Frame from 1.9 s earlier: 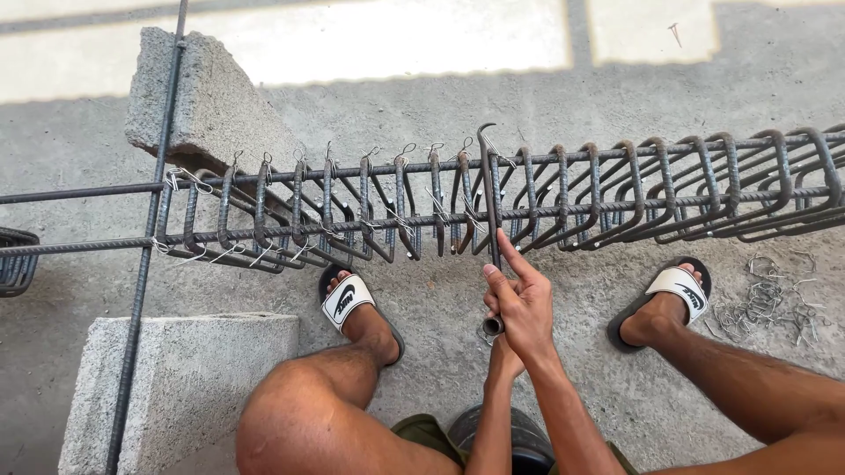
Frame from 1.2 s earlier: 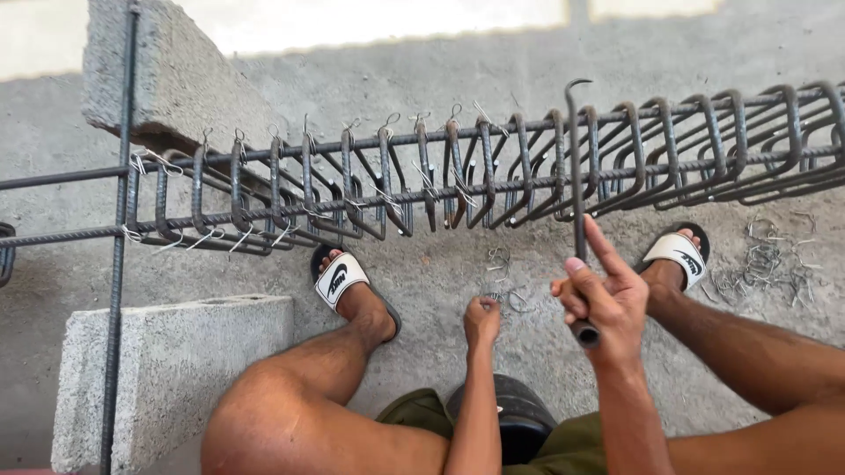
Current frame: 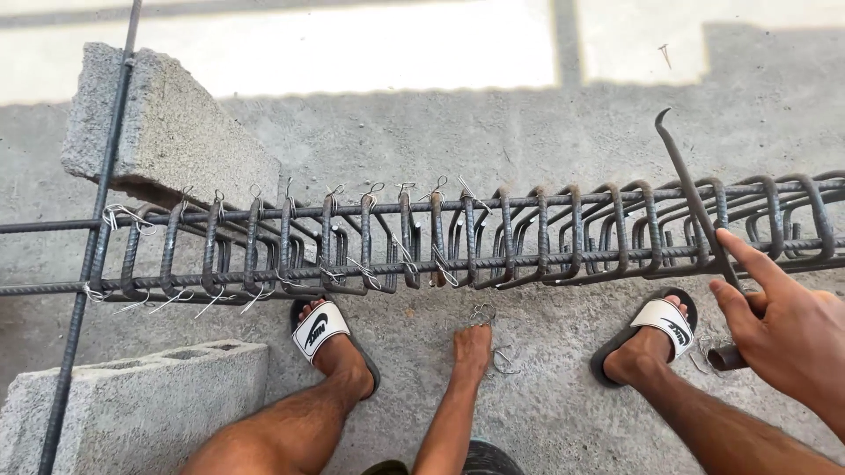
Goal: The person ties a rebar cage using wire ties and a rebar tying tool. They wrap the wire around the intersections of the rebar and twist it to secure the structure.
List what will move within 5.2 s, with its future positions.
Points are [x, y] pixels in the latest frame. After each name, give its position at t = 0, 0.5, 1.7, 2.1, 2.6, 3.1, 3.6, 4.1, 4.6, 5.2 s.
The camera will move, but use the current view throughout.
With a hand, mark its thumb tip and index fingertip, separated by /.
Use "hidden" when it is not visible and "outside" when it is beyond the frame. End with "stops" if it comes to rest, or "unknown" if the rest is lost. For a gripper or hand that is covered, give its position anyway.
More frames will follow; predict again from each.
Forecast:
T-handled metal rebar tying hook: [702, 224] [706, 194] [461, 257] [462, 259] [605, 217] [592, 209] [603, 214] stops
thin silver wire tie: hidden [488, 316] hidden hidden [447, 269] [471, 246] [589, 258] [569, 305] [583, 295] [569, 319]
left hand: [480, 340]/[484, 343] [499, 375]/[496, 366] outside outside [419, 299]/[427, 308] [457, 266]/[463, 269] [572, 289]/[575, 281] [552, 254]/[549, 293] [552, 260]/[538, 305] [550, 301]/[522, 334]
right hand: [723, 287]/[730, 229] [713, 254]/[725, 206] [466, 314]/[473, 268] [460, 317]/[472, 267] [594, 268]/[610, 222] [609, 253]/[617, 206] [587, 282]/[577, 269] [583, 321]/[569, 340] [611, 291]/[608, 353] [605, 315]/[635, 364]

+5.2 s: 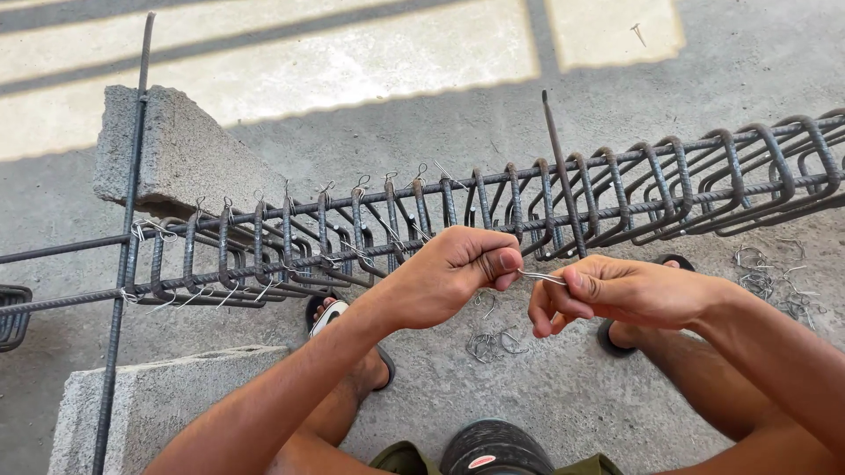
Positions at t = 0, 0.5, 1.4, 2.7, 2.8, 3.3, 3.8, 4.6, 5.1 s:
thin silver wire tie: [539, 276] [527, 290] [533, 296] [525, 260] [524, 267] [509, 302] [518, 277] [521, 254] [535, 262]
left hand: [519, 261]/[497, 292] [498, 278]/[495, 304] [523, 284]/[488, 329] [511, 256]/[481, 297] [508, 264]/[478, 300] [498, 292]/[451, 313] [507, 271]/[469, 311] [499, 233]/[510, 292] [512, 251]/[523, 295]
right hand: [569, 267]/[605, 312] [548, 287]/[581, 322] [538, 293]/[563, 322] [584, 278]/[532, 241] [579, 285]/[535, 259] [563, 308]/[543, 303] [530, 289]/[530, 271] [555, 260]/[559, 256] [563, 264]/[560, 260]

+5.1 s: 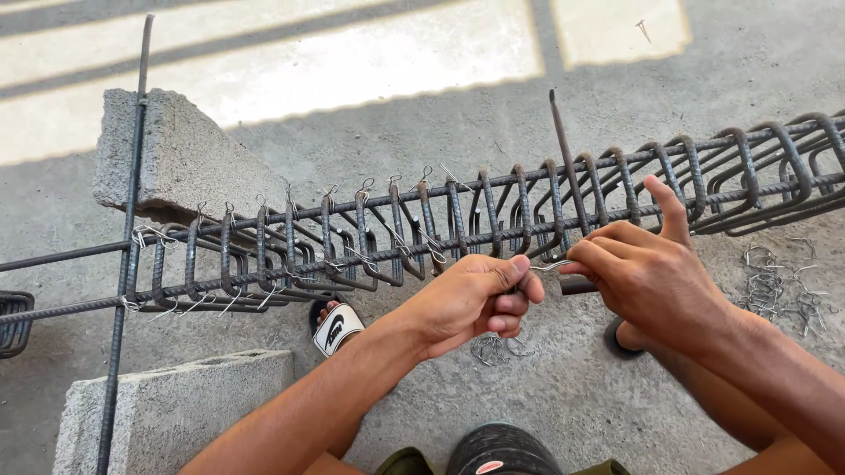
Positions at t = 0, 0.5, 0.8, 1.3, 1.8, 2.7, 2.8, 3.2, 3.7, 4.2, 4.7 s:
thin silver wire tie: [547, 267] [538, 310] [535, 321] [541, 342] [541, 370] [527, 283] [526, 286] [522, 278] [522, 276] [516, 279] [521, 268]
left hand: [524, 255]/[536, 300] [514, 296]/[501, 346] [514, 318]/[547, 347] [523, 336]/[511, 382] [528, 380]/[503, 412] [506, 280]/[481, 293] [511, 282]/[484, 294] [511, 272]/[485, 290] [510, 279]/[490, 291] [486, 266]/[462, 305] [486, 261]/[480, 307]
right hand: [575, 267]/[571, 264] [564, 303]/[566, 303] [562, 310]/[560, 309] [567, 319]/[566, 320] [554, 325]/[563, 321] [553, 298]/[556, 287] [541, 298]/[542, 281] [531, 282]/[549, 295] [531, 283]/[554, 292] [554, 290]/[555, 276] [569, 251]/[570, 260]

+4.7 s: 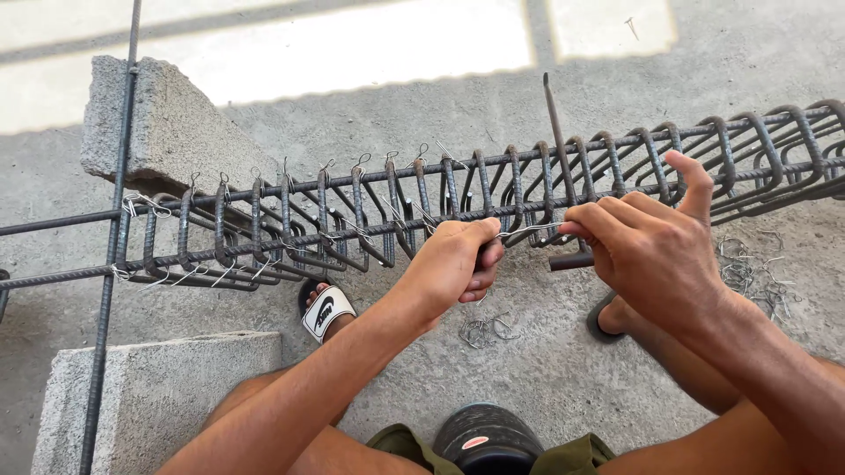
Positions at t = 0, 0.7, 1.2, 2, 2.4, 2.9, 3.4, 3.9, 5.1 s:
thin silver wire tie: [527, 230] [522, 245] [512, 235] [510, 254] [522, 277] [497, 254] [472, 233] [470, 231] [468, 222]
left hand: [493, 222]/[487, 265] [491, 213]/[477, 269] [484, 192]/[473, 238] [441, 193]/[431, 210] [446, 178]/[438, 186] [452, 182]/[448, 186] [443, 201]/[448, 187] [434, 186]/[449, 184] [445, 185]/[439, 192]
right hand: [573, 215]/[573, 224] [585, 271]/[578, 258] [555, 294]/[548, 271] [522, 277]/[518, 273] [535, 309]/[533, 307] [516, 279]/[510, 277] [487, 243]/[478, 238] [485, 240]/[479, 236] [486, 234]/[474, 247]

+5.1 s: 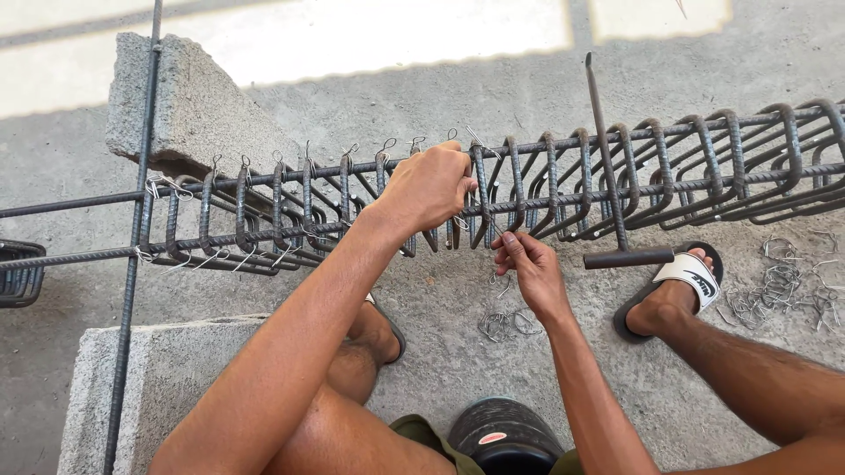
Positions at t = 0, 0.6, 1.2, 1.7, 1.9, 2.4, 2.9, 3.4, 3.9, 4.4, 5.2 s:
thin silver wire tie: [490, 222] [489, 222] [490, 223] [510, 219] [518, 212] [496, 227] [495, 220] [485, 208] [487, 209] [488, 211] [491, 199]
left hand: [466, 183]/[460, 190] [465, 177]/[458, 184] [466, 187]/[457, 185] [472, 210]/[478, 208] [484, 218]/[493, 213] [474, 219]/[469, 210] [473, 239]/[475, 226] [488, 239]/[481, 228] [489, 211]/[476, 226] [486, 207]/[476, 207] [484, 203]/[480, 208]
right hand: [508, 234]/[495, 247] [503, 232]/[492, 250] [503, 238]/[499, 266] [511, 226]/[504, 264] [511, 209]/[506, 258] [505, 230]/[503, 228] [498, 222]/[498, 212] [488, 205]/[492, 194] [488, 215]/[489, 204] [493, 213]/[488, 201] [596, 230]/[614, 192]

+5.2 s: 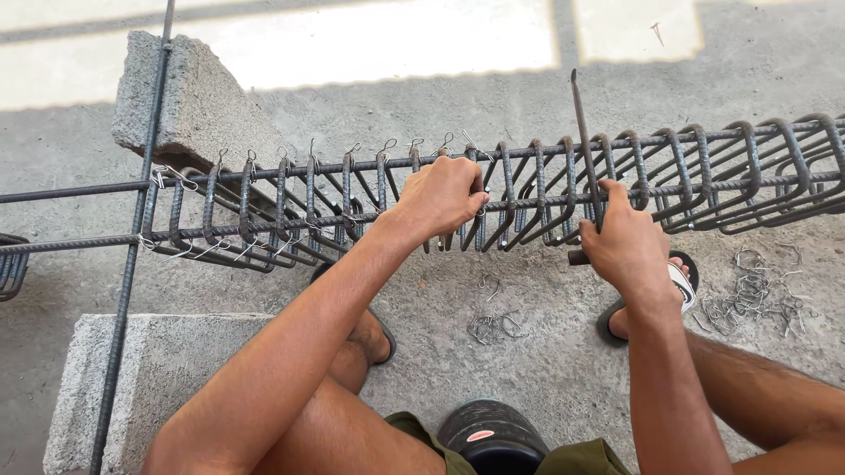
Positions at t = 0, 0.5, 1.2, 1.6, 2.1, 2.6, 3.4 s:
T-handled metal rebar tying hook: [589, 165] [642, 187] [582, 285] [582, 295] [554, 297] [560, 310] [554, 306]
right hand: [585, 226]/[601, 192] [675, 231]/[680, 196] [653, 356]/[624, 337] [655, 358]/[641, 318] [617, 379]/[606, 335] [600, 434]/[596, 349] [614, 429]/[580, 343]

